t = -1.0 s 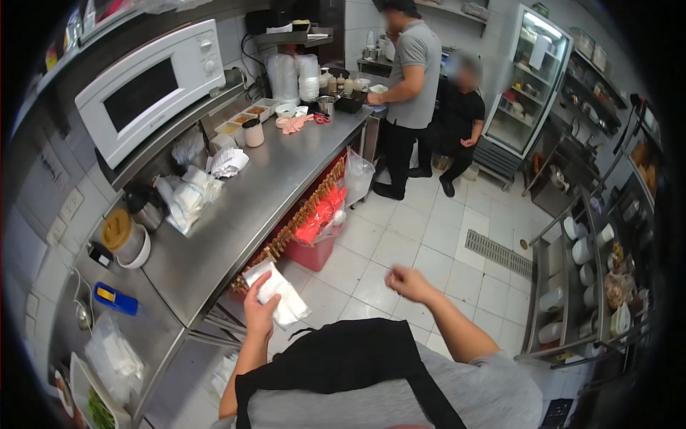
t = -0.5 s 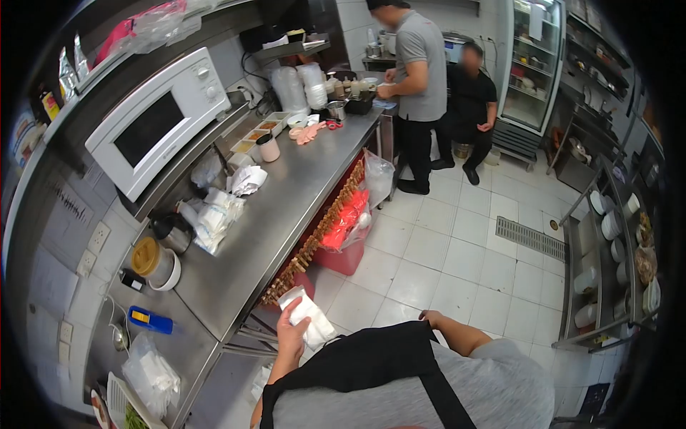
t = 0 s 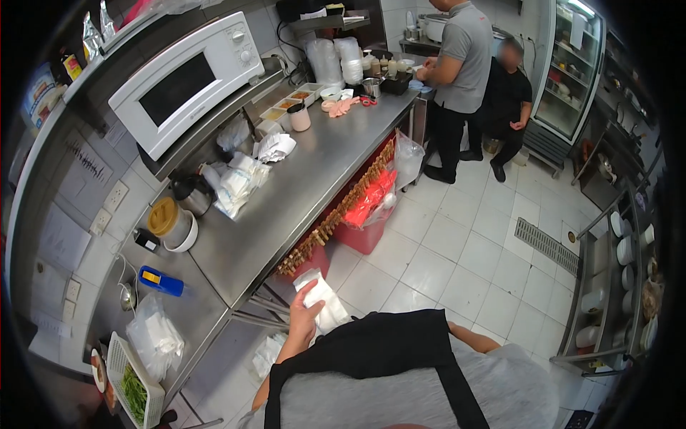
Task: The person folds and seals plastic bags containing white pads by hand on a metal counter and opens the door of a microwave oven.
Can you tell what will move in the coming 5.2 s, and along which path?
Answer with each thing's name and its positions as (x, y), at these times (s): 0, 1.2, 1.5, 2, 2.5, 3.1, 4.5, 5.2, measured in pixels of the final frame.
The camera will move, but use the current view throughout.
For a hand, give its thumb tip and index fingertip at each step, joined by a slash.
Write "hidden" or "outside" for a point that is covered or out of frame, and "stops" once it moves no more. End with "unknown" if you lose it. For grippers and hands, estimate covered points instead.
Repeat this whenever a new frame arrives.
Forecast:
small plastic bag of white pads: (323, 301) (236, 303) (205, 306) (183, 325) (176, 363) (166, 357) (175, 280) (170, 276)
strip of clear adhesive tape: hidden hidden hidden hidden hidden (161, 281) (199, 259) hidden
left hand: (325, 304)/(316, 282) (237, 301)/(228, 283) (207, 305)/(199, 288) (182, 325)/(175, 311) (174, 362)/(164, 356) (165, 356)/(154, 349) (177, 283)/(167, 263) (167, 288)/(148, 271)
right hand: (433, 338)/(431, 333) (373, 314)/(374, 310) (327, 293)/(324, 288) (191, 252)/(195, 250) (155, 280)/(165, 280) (163, 280)/(166, 281) (198, 261)/(213, 254) (191, 275)/(188, 272)

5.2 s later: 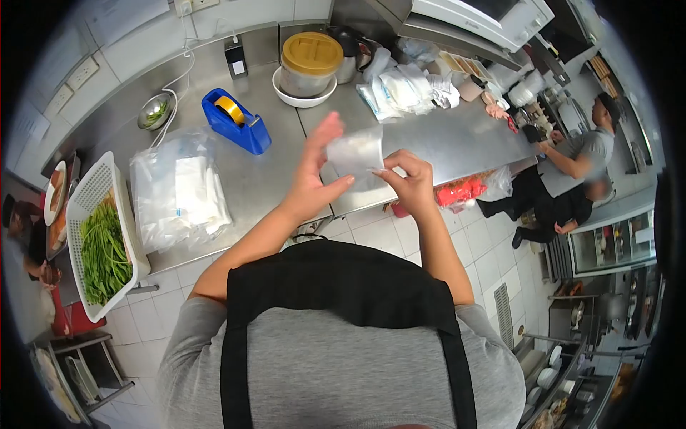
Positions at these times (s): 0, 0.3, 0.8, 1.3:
small plastic bag of white pads: (356, 156) (362, 150) (386, 88) (381, 91)
left hand: (349, 172)/(336, 125) (363, 169)/(374, 144) (338, 166)/(351, 142) (285, 203)/(283, 177)
right hand: (378, 173)/(377, 168) (385, 153)/(389, 133) (391, 99)/(394, 85) (375, 102)/(372, 88)

